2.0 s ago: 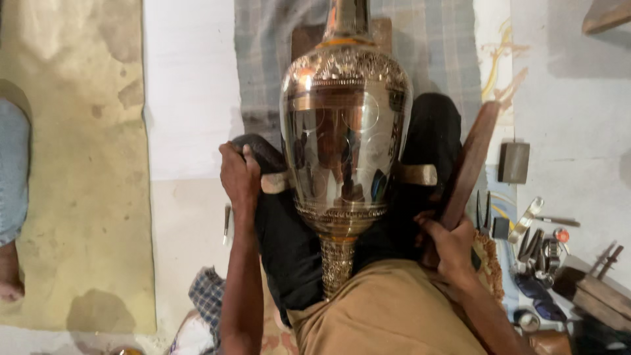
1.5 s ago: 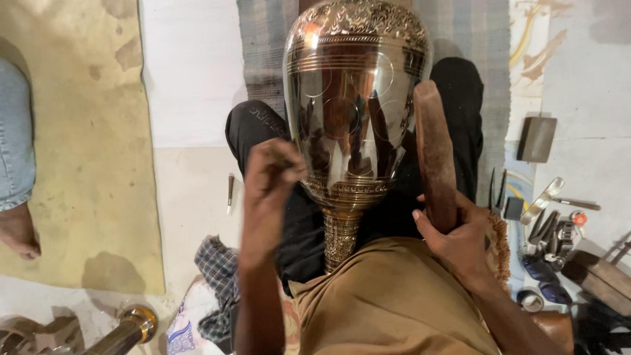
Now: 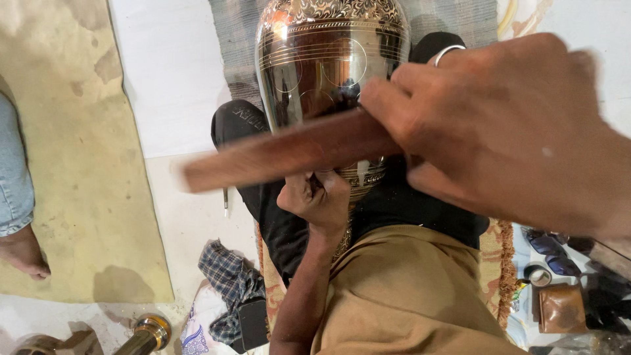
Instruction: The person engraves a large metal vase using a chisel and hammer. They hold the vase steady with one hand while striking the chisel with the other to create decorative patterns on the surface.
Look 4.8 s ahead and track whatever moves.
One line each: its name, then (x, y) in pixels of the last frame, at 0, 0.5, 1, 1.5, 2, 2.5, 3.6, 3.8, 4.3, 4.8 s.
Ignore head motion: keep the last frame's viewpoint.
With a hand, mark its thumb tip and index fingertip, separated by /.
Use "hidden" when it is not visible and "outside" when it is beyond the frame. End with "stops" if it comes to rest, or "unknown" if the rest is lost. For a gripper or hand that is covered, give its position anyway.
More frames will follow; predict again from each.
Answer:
wooden mallet stick: (350, 135) (372, 89) (440, 129) (498, 182) (442, 139) (372, 131) (424, 155) (434, 148) (423, 138) (406, 129)
small engraving chisel: hidden (349, 130) (380, 138) (391, 159) (377, 140) hidden (391, 148) (396, 146) (388, 135) (368, 133)
left hand: (315, 160)/(313, 156) (325, 145)/(344, 121) (338, 141)/(380, 133) (362, 147)/(399, 148) (341, 142)/(377, 127) (329, 151)/(323, 145) (367, 141)/(413, 138) (362, 135)/(407, 134) (359, 141)/(403, 124) (338, 148)/(381, 115)
right hand: (415, 152)/(406, 103) (456, 145)/(458, 116) (450, 181)/(469, 170) (432, 203)/(444, 204) (460, 191)/(464, 165) (471, 145)/(467, 109) (420, 187)/(435, 186) (416, 186)/(427, 183) (430, 188)/(443, 179) (447, 172)/(458, 154)

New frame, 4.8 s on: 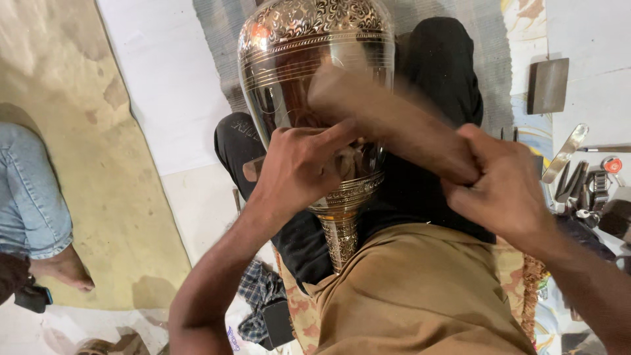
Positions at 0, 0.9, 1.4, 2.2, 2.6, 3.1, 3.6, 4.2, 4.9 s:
wooden mallet stick: (399, 126) (355, 105) (325, 119) (355, 129) (386, 132) (422, 151) (463, 139) (520, 150) (374, 114)
small engraving chisel: (353, 141) (338, 141) (316, 157) (321, 171) (344, 158) (375, 162) (370, 152) (372, 157) (328, 154)
left hand: (326, 159)/(363, 122) (320, 159)/(328, 125) (306, 162)/(303, 143) (318, 167)/(322, 149) (327, 164)/(353, 136) (331, 159)/(392, 148) (347, 156)/(388, 145) (335, 160)/(384, 140) (314, 158)/(321, 135)
right hand: (448, 168)/(458, 148) (432, 155)/(452, 130) (401, 157)/(392, 124) (425, 152)/(425, 118) (444, 176)/(449, 148) (432, 200)/(445, 192) (427, 190)/(441, 183) (439, 189)/(451, 184) (468, 151)/(467, 125)

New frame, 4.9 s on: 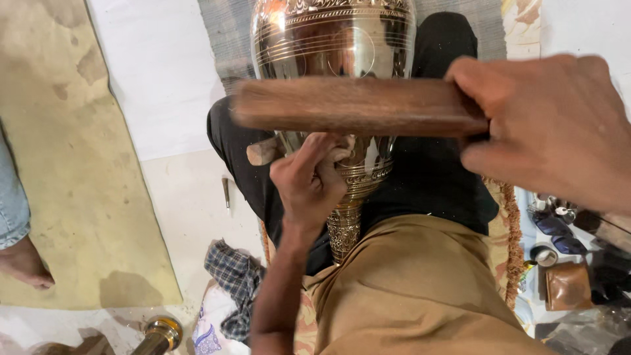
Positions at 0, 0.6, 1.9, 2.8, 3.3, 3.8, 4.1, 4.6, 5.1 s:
wooden mallet stick: (385, 106) (400, 129) (393, 116) (413, 124) (451, 147) (454, 157) (494, 151) (463, 122) (496, 144)
small engraving chisel: (338, 144) hidden hidden (381, 137) (395, 142) (395, 153) (398, 144) (373, 131) (379, 147)
left hand: (323, 148)/(334, 124) (321, 160)/(321, 169) (332, 145)/(336, 129) (350, 149)/(392, 124) (377, 142)/(416, 131) (353, 150)/(394, 141) (365, 145)/(406, 132) (354, 149)/(383, 112) (335, 143)/(391, 133)
right hand: (475, 147)/(476, 121) (414, 160)/(407, 98) (427, 140)/(424, 100) (451, 180)/(459, 155) (429, 186)/(444, 182) (428, 186)/(438, 184) (435, 182)/(448, 177) (434, 185)/(448, 176) (440, 186)/(455, 183)

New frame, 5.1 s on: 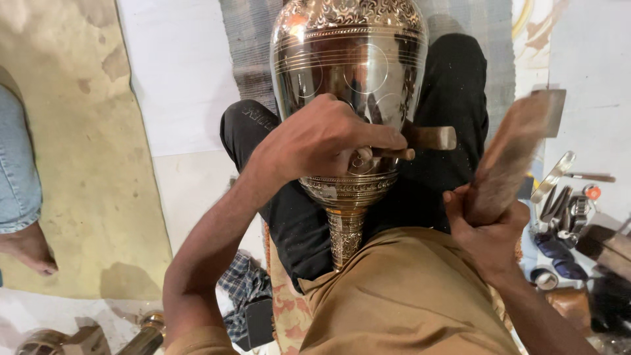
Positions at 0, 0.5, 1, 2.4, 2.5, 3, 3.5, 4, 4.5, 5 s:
wooden mallet stick: (508, 160) (437, 96) (391, 108) (377, 107) (384, 113) (466, 138) (497, 132) (474, 170) (456, 169) (426, 135)
small engraving chisel: (390, 153) (379, 131) (343, 150) (348, 151) (346, 154) (387, 118) (405, 131) (413, 157) (406, 156) (375, 139)
left hand: (347, 146)/(403, 140) (338, 153)/(373, 120) (330, 154)/(332, 125) (338, 155)/(345, 142) (339, 149)/(347, 139) (354, 132)/(390, 102) (357, 145)/(411, 119) (382, 145)/(429, 143) (371, 137)/(413, 144) (350, 143)/(389, 122)
right hand: (448, 197)/(464, 195) (470, 163)/(474, 142) (457, 132)/(456, 97) (444, 125)/(439, 90) (454, 129)/(449, 101) (425, 199)/(438, 187) (451, 188)/(465, 179) (430, 192)/(441, 194) (435, 197)/(449, 186) (468, 194)/(476, 167)

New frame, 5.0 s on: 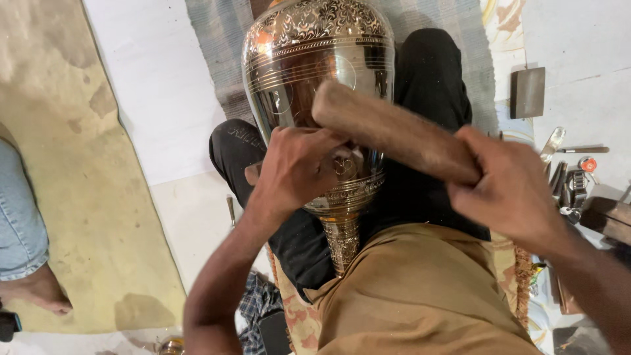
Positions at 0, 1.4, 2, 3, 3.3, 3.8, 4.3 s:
wooden mallet stick: (399, 134) (392, 106) (453, 140) (450, 149) (406, 134) (351, 79) (329, 107)
small engraving chisel: (347, 146) (365, 136) (376, 127) (381, 148) (364, 135) (330, 136) (317, 152)
left hand: (324, 152)/(357, 129) (333, 160)/(360, 131) (338, 140)/(384, 114) (339, 135)/(387, 137) (335, 139)/(381, 120) (313, 143)/(325, 117) (311, 146)/(305, 128)
right hand: (448, 187)/(452, 159) (434, 157)/(443, 136) (415, 193)/(429, 185) (416, 181)/(425, 175) (433, 183)/(444, 170) (442, 125)/(441, 100) (412, 130)/(400, 89)

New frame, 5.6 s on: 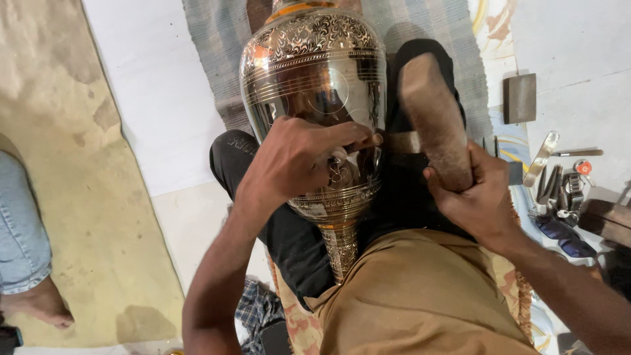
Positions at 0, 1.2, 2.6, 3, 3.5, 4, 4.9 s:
wooden mallet stick: (436, 124) (370, 117) (431, 142) (402, 133) (354, 121) (307, 141) (437, 146)
small engraving chisel: (363, 144) (311, 170) (342, 139) (347, 143) (312, 153) (305, 175) (358, 156)
left hand: (325, 147)/(369, 129) (310, 154)/(309, 147) (307, 151)/(338, 127) (316, 161)/(341, 129) (302, 159)/(296, 132) (303, 166)/(290, 145) (324, 166)/(352, 146)
right hand: (438, 180)/(449, 167) (419, 135)/(412, 99) (419, 198)/(430, 173) (441, 181)/(443, 124) (436, 141)/(366, 92) (393, 153)/(289, 122) (463, 199)/(452, 142)

